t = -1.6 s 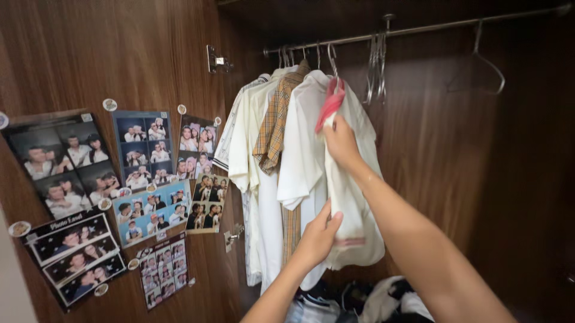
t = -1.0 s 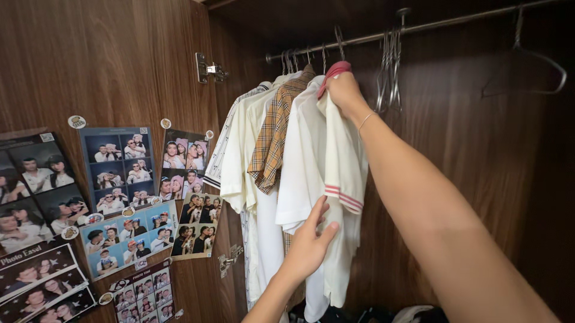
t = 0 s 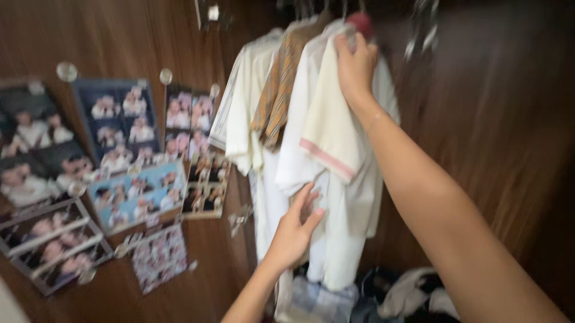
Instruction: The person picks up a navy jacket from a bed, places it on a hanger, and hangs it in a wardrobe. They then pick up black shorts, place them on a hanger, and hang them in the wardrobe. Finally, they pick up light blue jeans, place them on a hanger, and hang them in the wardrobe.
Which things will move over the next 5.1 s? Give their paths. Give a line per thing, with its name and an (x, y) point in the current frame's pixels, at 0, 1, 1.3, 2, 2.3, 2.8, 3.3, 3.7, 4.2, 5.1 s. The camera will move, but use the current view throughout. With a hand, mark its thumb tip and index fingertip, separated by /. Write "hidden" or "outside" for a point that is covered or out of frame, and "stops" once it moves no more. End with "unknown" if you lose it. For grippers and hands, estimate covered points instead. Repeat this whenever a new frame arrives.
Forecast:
left hand: (321, 212)/(311, 184) outside unknown
right hand: (339, 38)/(356, 33) outside outside unknown

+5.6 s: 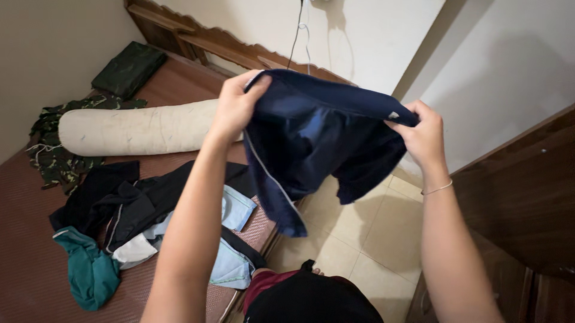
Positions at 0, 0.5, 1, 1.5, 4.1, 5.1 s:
navy zip jacket: (319, 139) (325, 135) (415, 146) (439, 132) outside (513, 184)
left hand: (268, 80)/(272, 83) (244, 68)/(247, 65) (412, 226)/(437, 192) (412, 193)/(416, 181) unknown
right hand: (386, 119)/(400, 120) (401, 103)/(420, 95) (462, 68)/(439, 65) (474, 70)/(471, 69) unknown

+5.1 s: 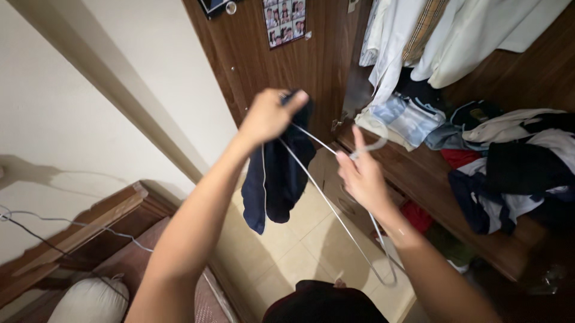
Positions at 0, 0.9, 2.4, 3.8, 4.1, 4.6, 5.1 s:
navy zip jacket: (279, 166) (289, 186) (358, 171) (325, 154) (346, 159) (348, 197) (423, 147)
silver wire hanger: (346, 184) (335, 154) (312, 124) (332, 97) (352, 98) (361, 142) (500, 3)
left hand: (305, 98)/(297, 108) (288, 131)/(299, 118) (337, 162)/(327, 160) (268, 102)/(255, 99) (266, 112)/(259, 105) (290, 114)/(280, 102) (345, 146)/(338, 130)
right hand: (341, 159)/(349, 135) (318, 188)/(318, 176) (384, 106)/(386, 103) (399, 100)/(400, 95) (422, 100)/(426, 92) (452, 202)/(430, 188) (492, 123)/(481, 104)

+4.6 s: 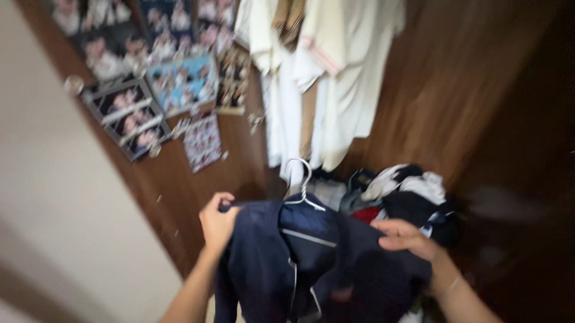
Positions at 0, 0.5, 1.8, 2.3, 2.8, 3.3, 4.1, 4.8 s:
navy zip jacket: (310, 269) (351, 208) (397, 77) (386, 82) (365, 136) hidden hidden hidden
silver wire hanger: (305, 215) (358, 115) outside hidden hidden hidden hidden hidden
left hand: (240, 206)/(230, 197) (294, 222)/(284, 210) (358, 64)/(341, 37) (346, 98)/(339, 72) (284, 179)/(271, 157) outside outside outside
right hand: (387, 246)/(368, 239) (383, 183)/(373, 171) outside outside unknown

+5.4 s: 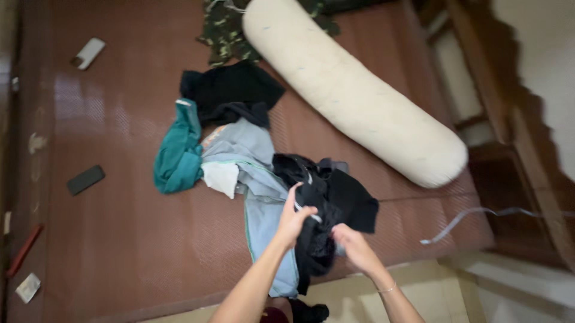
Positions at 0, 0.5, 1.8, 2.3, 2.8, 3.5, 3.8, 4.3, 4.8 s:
black trousers with white waistband stripe: (323, 206) (376, 244) outside outside outside outside outside outside outside
left hand: (315, 212)/(307, 187) outside/(428, 279) outside outside outside outside outside outside outside
right hand: (332, 235)/(327, 233) (422, 265)/(414, 256) outside outside outside outside outside outside outside

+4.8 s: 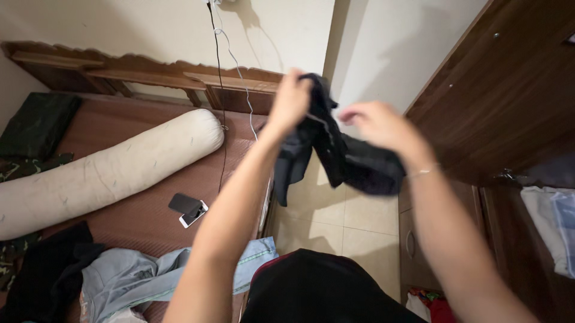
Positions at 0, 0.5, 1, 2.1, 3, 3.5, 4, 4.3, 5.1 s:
black trousers with white waistband stripe: (323, 144) (322, 159) (394, 175) (334, 182) (345, 185) (338, 183) (343, 188) (337, 193) (338, 198)
left hand: (305, 80)/(304, 78) (394, 140)/(398, 126) (476, 206)/(483, 187) (310, 155)/(303, 143) (330, 187)/(334, 170) (324, 179)/(331, 165) (333, 191)/(328, 169) (330, 181)/(331, 173) (336, 205)/(340, 196)
right hand: (362, 118)/(351, 112) (335, 128)/(327, 125) (360, 128)/(351, 123) (316, 154)/(308, 151) (335, 152)/(325, 149) (329, 164)/(320, 162) (325, 154)/(316, 151) (323, 157)/(315, 154) (302, 155)/(299, 151)

